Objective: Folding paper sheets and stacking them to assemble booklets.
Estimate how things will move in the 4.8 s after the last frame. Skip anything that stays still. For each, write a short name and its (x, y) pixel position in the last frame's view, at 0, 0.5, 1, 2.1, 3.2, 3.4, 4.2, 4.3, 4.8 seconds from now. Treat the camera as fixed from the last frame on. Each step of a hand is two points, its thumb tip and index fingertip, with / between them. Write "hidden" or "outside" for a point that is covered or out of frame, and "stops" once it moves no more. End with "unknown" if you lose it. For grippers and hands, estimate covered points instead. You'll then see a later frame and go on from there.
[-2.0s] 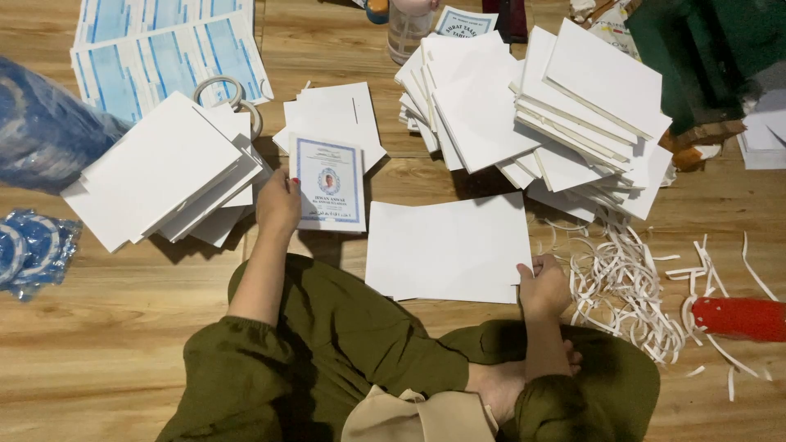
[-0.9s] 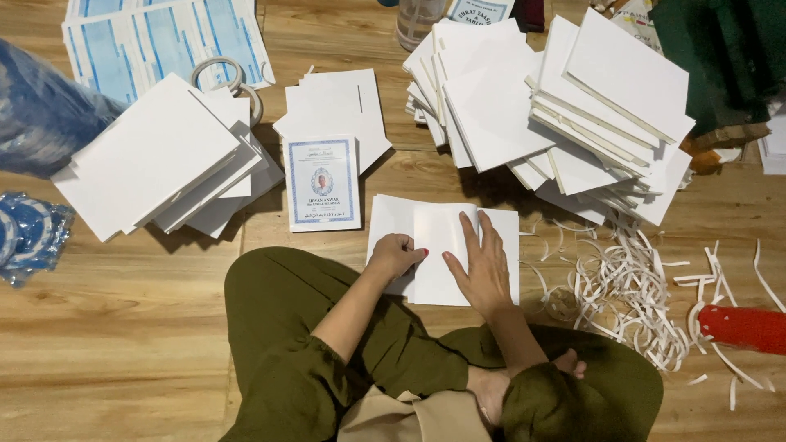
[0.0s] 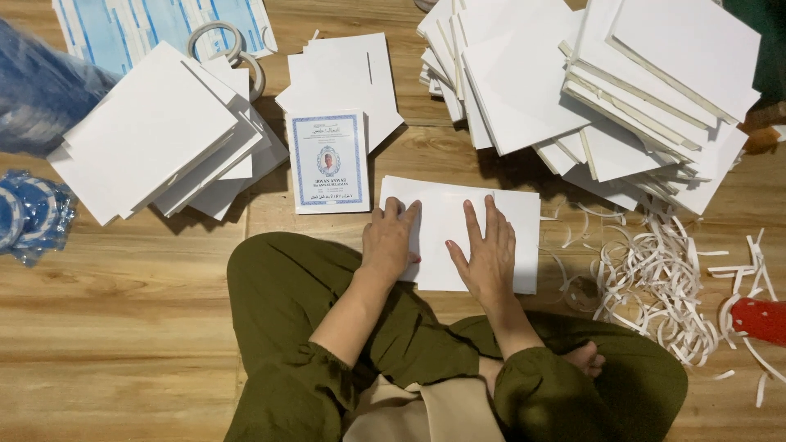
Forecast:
left hand: (415, 259)/(414, 206) (417, 258)/(415, 206) (415, 258)/(414, 206) (449, 253)/(470, 218) (455, 252)/(470, 219) (454, 253)/(468, 220) (444, 258)/(469, 218) (445, 258)/(468, 219) (446, 251)/(468, 215)
right hand: (448, 238)/(466, 202) (447, 238)/(466, 204) (445, 239)/(465, 204) (477, 252)/(492, 237) (493, 276)/(507, 279) (497, 293)/(511, 293) (492, 202)/(505, 204) (492, 201)/(504, 204) (492, 275)/(506, 276)

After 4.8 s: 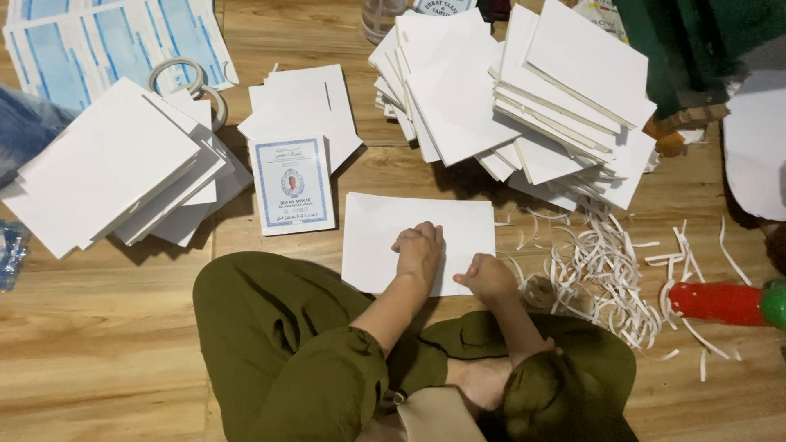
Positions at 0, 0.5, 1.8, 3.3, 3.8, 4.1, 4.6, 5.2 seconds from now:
blue-bordered portrait booklets: (292, 185) (292, 185) (267, 128) (493, 10) (528, 73) stops
white paper sheet: (418, 246) (415, 238) (426, 246) (429, 245) (431, 240) (414, 234) (301, 200) (290, 223)
left hand: (415, 261)/(432, 227) (417, 273)/(409, 231) (223, 162)/(216, 146) (440, 55)/(430, 43) (447, 124)/(424, 97) (396, 255)/(392, 244) (265, 206)/(266, 188) (354, 241)/(332, 230)
right hand: (458, 280)/(471, 280) (456, 287)/(463, 279) (454, 276)/(463, 266) (461, 265)/(466, 257) (470, 261)/(466, 259) (455, 256)/(452, 257) (442, 273)/(443, 276) (470, 264)/(503, 249)

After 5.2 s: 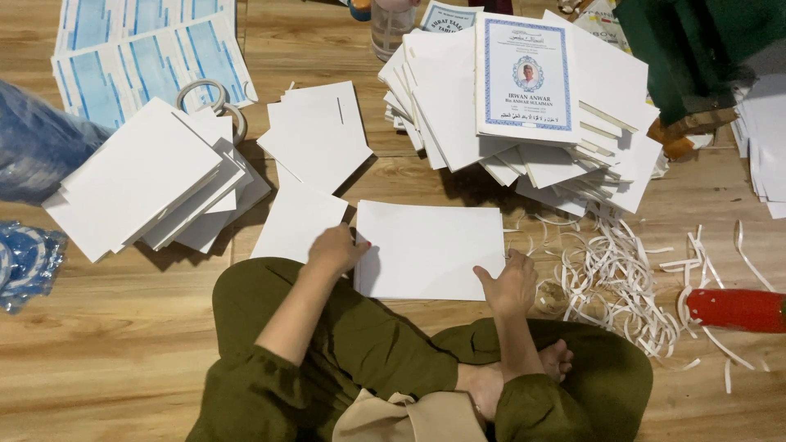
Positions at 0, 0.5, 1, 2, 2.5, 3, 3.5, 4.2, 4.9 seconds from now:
white paper sheet: (430, 250) (430, 250) (449, 257) (416, 259) (436, 249) (439, 247) stops
left hand: (366, 246)/(345, 236) (391, 262)/(368, 234) (405, 282)/(375, 229) (398, 250)/(393, 256) (401, 265)/(393, 222) (413, 276)/(412, 230) stops
right hand: (479, 269)/(512, 254) (496, 272)/(521, 259) (500, 271)/(526, 267) (430, 263)/(421, 257) (450, 251)/(482, 218) (448, 249)/(474, 217) (447, 249)/(470, 218) stops

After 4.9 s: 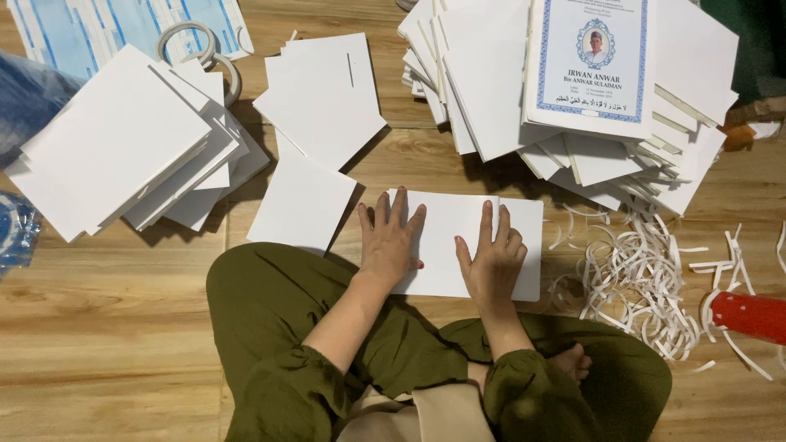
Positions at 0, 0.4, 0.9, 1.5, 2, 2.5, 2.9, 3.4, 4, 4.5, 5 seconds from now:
left hand: (417, 265)/(420, 210) (418, 263)/(420, 208) (418, 266)/(421, 209) (418, 265)/(420, 209) (418, 266)/(421, 209) (434, 264)/(462, 225) (452, 261)/(472, 228) (443, 273)/(472, 231) stops
right hand: (457, 236)/(485, 204) (457, 236)/(484, 202) (459, 234)/(483, 202) (459, 234)/(484, 202) (459, 235)/(482, 202) (460, 235)/(480, 201) (475, 238)/(485, 204) (494, 286)/(508, 286) (496, 222)/(509, 228) (502, 253)/(511, 255) (496, 287)/(506, 290)

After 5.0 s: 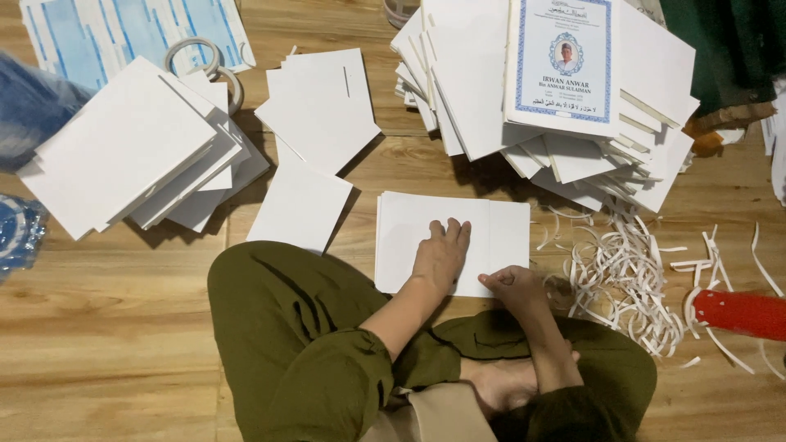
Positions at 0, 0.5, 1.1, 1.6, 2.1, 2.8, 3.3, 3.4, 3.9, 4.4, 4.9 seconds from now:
white paper sheet: (451, 246) (432, 199) (268, 233) stops
white paper sheet: hidden (477, 298) (477, 298) (477, 298) (450, 273) (450, 305) (454, 295) (455, 296) (435, 297) (411, 223) (408, 179)
left hand: (437, 272)/(465, 226) (428, 219)/(409, 168) (408, 273)/(396, 221) (439, 301)/(435, 245) (435, 287)/(411, 235) (480, 263)/(468, 253) (451, 252)/(445, 255) (446, 252)/(440, 256) (417, 247)/(416, 213) (413, 262)/(411, 206) (418, 268)/(414, 210)
right hand: (483, 281)/(493, 284) (449, 249)/(459, 247) (483, 268)/(529, 257) (492, 270)/(528, 263) (528, 265)/(540, 268) (476, 276)/(479, 254) (521, 264)/(521, 252) (521, 256)/(559, 240) (477, 248)/(514, 229) (454, 240)/(476, 210) (444, 237)/(470, 207)

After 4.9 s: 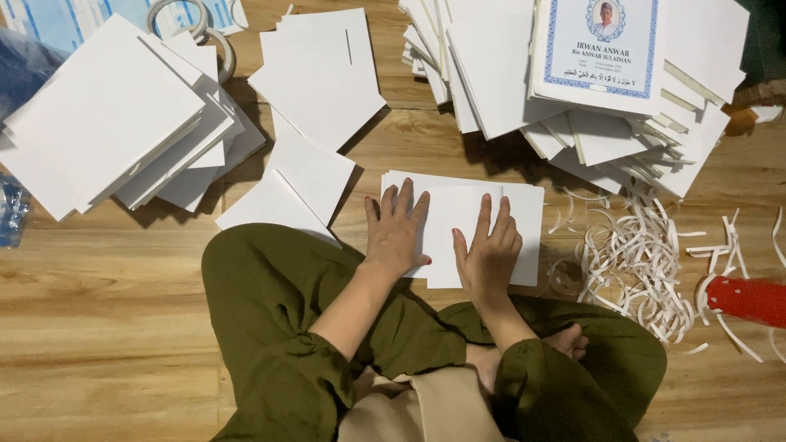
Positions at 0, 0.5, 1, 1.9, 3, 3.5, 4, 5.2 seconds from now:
white paper sheet: (462, 237) (461, 235) (460, 234) (459, 227) (458, 233) (462, 232) (462, 239) (264, 171)
left hand: (425, 261)/(423, 197) (424, 261)/(422, 195) (423, 261)/(421, 195) (444, 250)/(461, 205) (443, 265)/(475, 214) (444, 259)/(475, 213) (444, 270)/(473, 219) (420, 259)/(380, 213)
right hand: (455, 228)/(485, 197) (452, 227)/(482, 197) (452, 227)/(482, 195) (460, 230)/(477, 196) (491, 210)/(508, 212) (499, 276)/(516, 276) (505, 280)/(508, 281) (503, 265)/(542, 259)

